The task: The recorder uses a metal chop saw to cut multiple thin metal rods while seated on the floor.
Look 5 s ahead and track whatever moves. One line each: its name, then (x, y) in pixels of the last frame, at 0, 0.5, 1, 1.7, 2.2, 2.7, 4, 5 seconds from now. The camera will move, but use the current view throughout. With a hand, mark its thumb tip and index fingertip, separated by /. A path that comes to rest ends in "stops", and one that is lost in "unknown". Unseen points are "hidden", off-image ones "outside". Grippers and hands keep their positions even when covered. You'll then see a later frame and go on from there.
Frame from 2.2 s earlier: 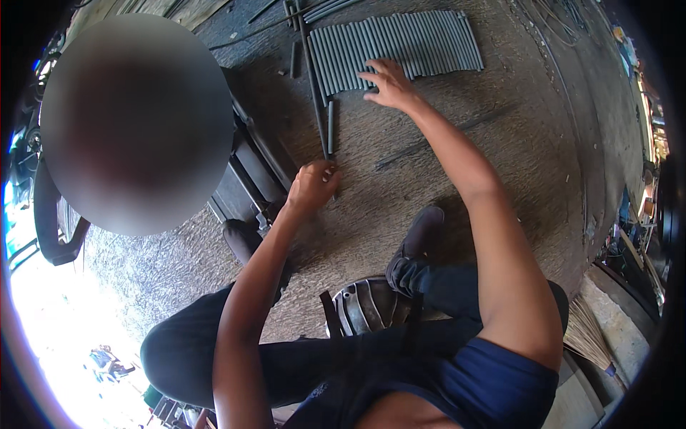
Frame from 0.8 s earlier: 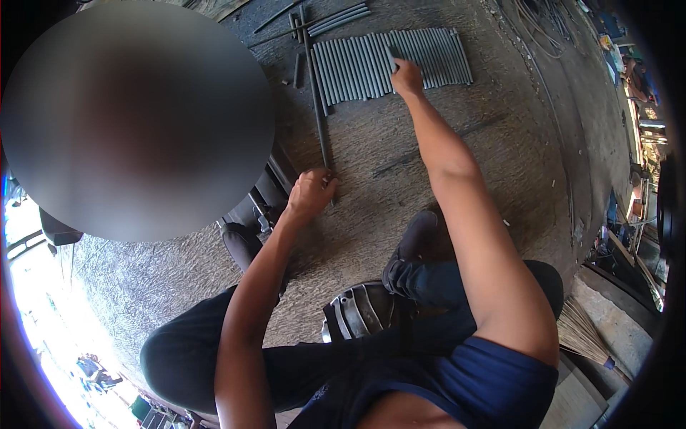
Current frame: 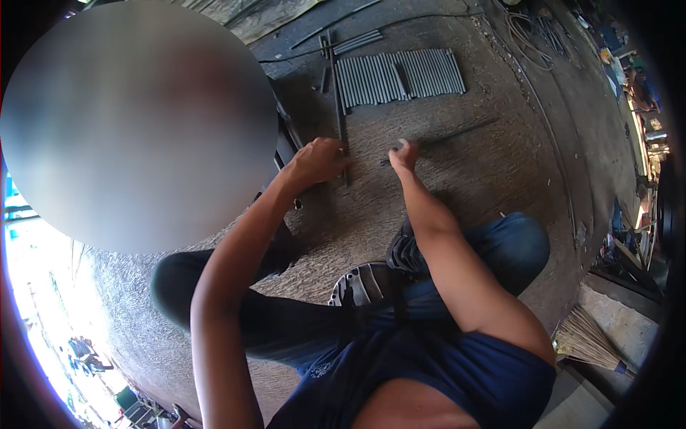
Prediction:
long thin metal rod: (442, 138) (442, 138) (435, 140) (410, 141) (408, 152) (406, 167) (327, 129) (304, 132)
left hand: (345, 159)/(341, 147) (302, 180)/(298, 163) (295, 192)/(292, 175) (294, 203)/(290, 190) (294, 204)/(291, 190) (299, 204)/(295, 190) (259, 163)/(262, 163) (244, 156)/(248, 151)
right hand: (395, 149)/(403, 141) (391, 162)/(389, 164) (405, 141)/(406, 146) (410, 151)/(408, 141) (410, 152)/(408, 145) (414, 152)/(418, 150) (364, 112)/(365, 109) (335, 121)/(336, 120)

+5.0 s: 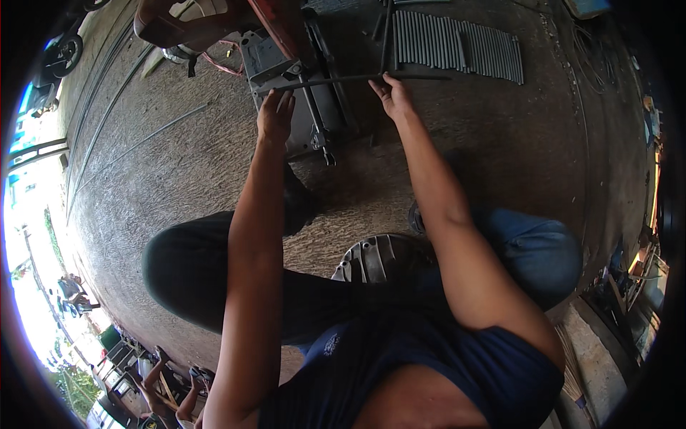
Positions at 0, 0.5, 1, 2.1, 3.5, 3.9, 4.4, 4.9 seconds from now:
long thin metal rod: (356, 78) (359, 57) (388, 78) (445, 153) stops
long thin metal rod: (385, 45) (385, 45) (385, 45) (385, 81) (358, 54) (348, 44) (323, 40) (338, 46)
left hand: (271, 93)/(276, 88) (286, 77)/(286, 73) (298, 77)/(288, 68) (303, 86)/(293, 67) (275, 75)/(273, 70) (239, 80)/(244, 78) (221, 93)/(224, 93) (246, 92)/(249, 94)
right hand: (383, 74)/(385, 73) (373, 55)/(375, 52) (433, 82)/(432, 80) (379, 108)/(383, 111) (436, 67)/(457, 75) (373, 52)/(385, 48) (339, 48)/(360, 45) (365, 57)/(381, 56)

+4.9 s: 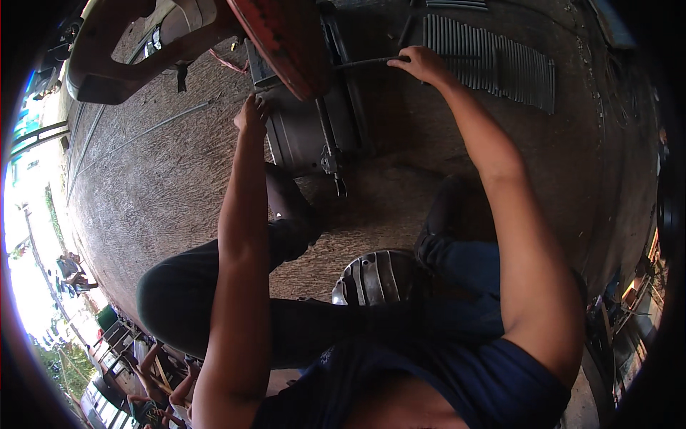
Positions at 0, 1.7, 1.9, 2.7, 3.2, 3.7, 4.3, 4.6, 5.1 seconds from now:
long thin metal rod: (362, 62) (357, 65) (356, 68) (359, 80) (358, 75) (352, 64) (351, 61) (356, 62) (361, 60)
long thin metal rod: hidden outside outside outside outside (565, 53) (456, 78) (450, 67) (424, 56)
left hand: (251, 93)/(255, 94) (287, 104)/(258, 99) (304, 120)/(285, 110) (302, 139)/(286, 128) (302, 126)/(289, 118) (293, 100)/(276, 94) (257, 100)/(258, 96) (265, 98)/(263, 96) (271, 95)/(263, 93)
right hand: (388, 65)/(406, 65) (458, 34)/(454, 42) (445, 1)/(446, 3) outside outside (587, 40)/(579, 38) (470, 76)/(467, 73) (467, 64)/(464, 61) (444, 53)/(442, 51)

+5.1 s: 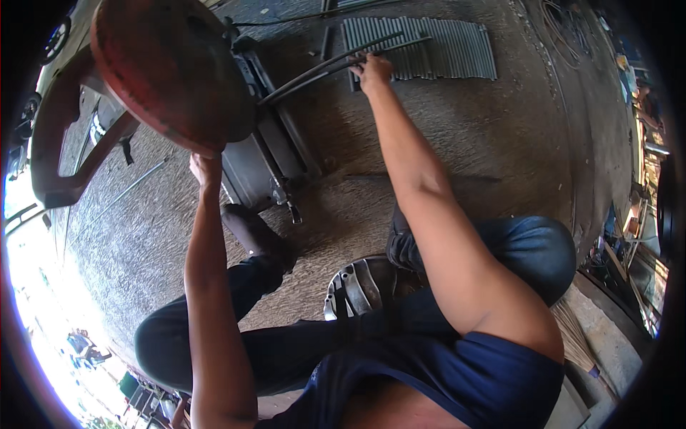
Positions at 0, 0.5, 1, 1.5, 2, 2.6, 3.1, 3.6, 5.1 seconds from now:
left hand: (216, 141)/(210, 140) (216, 141)/(205, 138) (205, 144)/(204, 150) (207, 145)/(199, 149) (205, 145)/(197, 150) (209, 142)/(200, 146) stops
right hand: (369, 53)/(367, 51) (349, 49)/(350, 50) (371, 49)/(370, 48) (358, 50)/(358, 48) (358, 51)/(355, 49) (361, 51)/(358, 50) stops

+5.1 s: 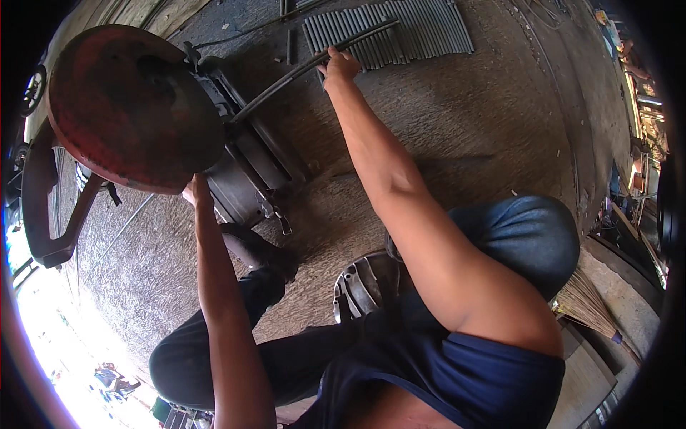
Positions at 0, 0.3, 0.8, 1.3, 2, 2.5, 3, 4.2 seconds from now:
left hand: (196, 163)/(190, 168) (195, 163)/(189, 167) (194, 163)/(190, 168) (190, 165)/(190, 164) (185, 168)/(185, 166) (188, 167)/(187, 165) (194, 168)/(195, 169) (30, 237)/(26, 232)

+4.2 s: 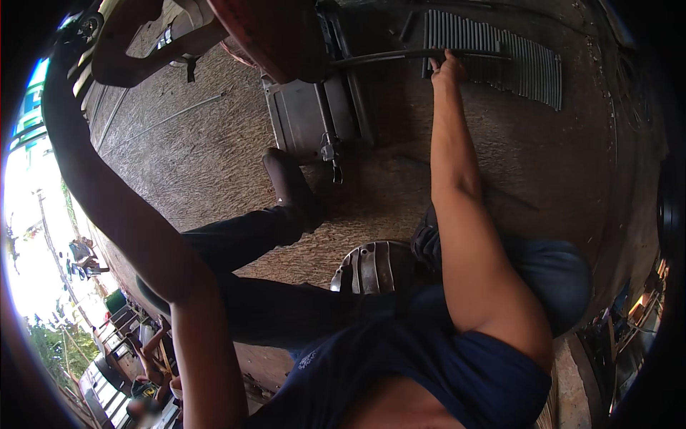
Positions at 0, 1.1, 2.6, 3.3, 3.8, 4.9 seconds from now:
red metal chop saw: (268, 36) (273, 71) (277, 78) stops
left hand: (78, 79)/(75, 75) (205, 117)/(196, 100) (227, 127)/(202, 105) (233, 130)/(198, 103) stops
right hand: (447, 51)/(448, 50) (436, 62)/(444, 49) (448, 49)/(443, 49) stops

